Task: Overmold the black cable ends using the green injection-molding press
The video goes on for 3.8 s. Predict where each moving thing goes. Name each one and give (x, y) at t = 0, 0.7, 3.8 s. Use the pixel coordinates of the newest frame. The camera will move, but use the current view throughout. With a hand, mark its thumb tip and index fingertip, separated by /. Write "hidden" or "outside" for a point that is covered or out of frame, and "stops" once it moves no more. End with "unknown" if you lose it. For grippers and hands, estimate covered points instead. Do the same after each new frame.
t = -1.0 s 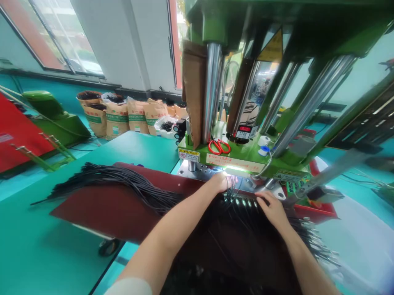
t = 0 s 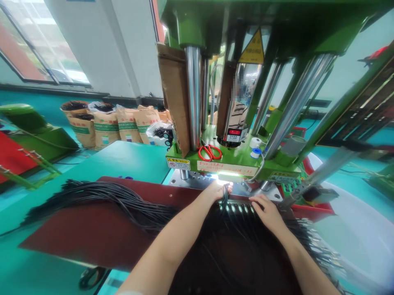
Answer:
bunch of black cables with molded ends: (226, 195) (226, 190) (234, 191)
metal plug holder bar: (237, 202) (236, 202) (250, 202)
left hand: (229, 175)/(234, 178) (231, 179)/(233, 179) (239, 179)/(243, 181)
right hand: (254, 202)/(249, 201) (256, 200)/(251, 196) (252, 156)/(248, 159)

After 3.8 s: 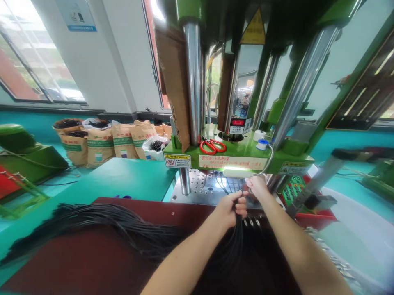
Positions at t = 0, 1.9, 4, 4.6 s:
bunch of black cables with molded ends: (237, 203) (174, 205) (166, 192) (166, 192)
bunch of black cables with metal plugs: (252, 234) (244, 245) (233, 195) (233, 199)
metal plug holder bar: (254, 215) (237, 215) (225, 178) hidden
metal plug holder bar: (233, 176) (229, 206) stops
left hand: (241, 191)/(245, 192) (179, 193)/(179, 193) (216, 180)/(214, 176) (223, 177)/(220, 176)
right hand: (250, 167)/(247, 170) (269, 219)/(255, 213) (239, 180)/(238, 180) (234, 179)/(232, 176)

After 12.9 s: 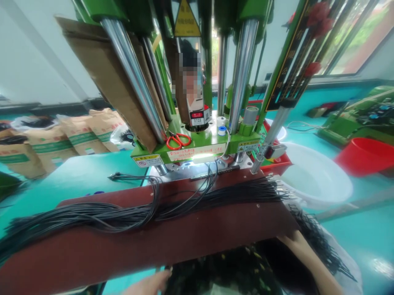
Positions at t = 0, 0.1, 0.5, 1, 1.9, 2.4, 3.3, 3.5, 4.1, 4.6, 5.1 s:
bunch of black cables with metal plugs: hidden hidden (250, 186) (260, 181) (295, 188) (292, 184) (289, 178) (289, 179) (292, 181) (290, 185) (274, 226)
right hand: (276, 229)/(274, 217) (276, 228)/(275, 216) (287, 231)/(286, 210) (312, 223)/(311, 210) (301, 195)/(296, 195) (303, 188)/(298, 183) (299, 174)/(299, 181) (303, 174)/(306, 183) (339, 176)/(324, 170) (347, 183)/(309, 168) (265, 226)/(252, 221)

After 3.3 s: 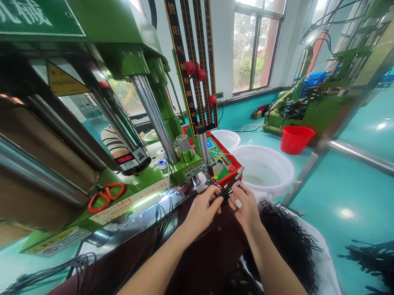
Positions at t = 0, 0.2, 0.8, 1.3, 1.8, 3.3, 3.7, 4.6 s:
metal plug holder bar: (160, 218) (160, 218) (160, 218) (160, 218) (160, 218) (177, 204) (190, 219) (200, 210)
bunch of black cables with metal plugs: (227, 191) (226, 192) (229, 193) (228, 198) (224, 252) (178, 257) (181, 252) (192, 237)
left hand: (221, 198)/(221, 197) (221, 199)/(221, 199) (223, 198)/(223, 202) (229, 206)/(227, 211) (232, 258)/(238, 272) (182, 243)/(188, 250) (190, 238)/(192, 244) (196, 228)/(203, 232)
right hand: (232, 185)/(235, 190) (235, 183)/(240, 190) (257, 175)/(249, 173) (259, 181)/(238, 175) (212, 259)/(202, 259) (193, 197)/(187, 197) (207, 227)/(205, 227) (212, 223)/(209, 216)

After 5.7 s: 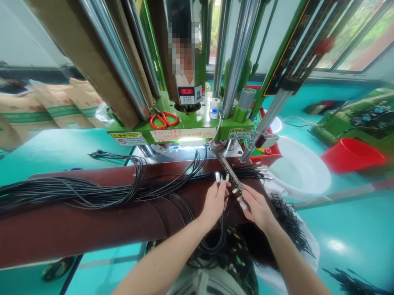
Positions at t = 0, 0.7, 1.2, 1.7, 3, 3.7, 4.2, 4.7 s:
metal plug holder bar: (231, 174) (229, 171) (228, 172) (225, 174) (220, 179) (219, 179) (221, 181) (218, 183)
bunch of black cables with metal plugs: (222, 191) (225, 189) (222, 192) (221, 192) (214, 195) (215, 195) (216, 198) (213, 201)
left hand: (225, 180)/(230, 186) (237, 185)/(232, 187) (226, 193)/(224, 194) (223, 192)/(221, 196) (208, 173)/(210, 182) (216, 179)/(211, 187) (209, 177)/(205, 193) (208, 179)/(201, 195)
right hand: (241, 189)/(236, 183) (242, 190)/(236, 183) (241, 189)/(235, 184) (236, 192)/(232, 185) (237, 194)/(230, 188) (236, 195)/(230, 188) (238, 195)/(231, 188) (237, 200)/(227, 190)

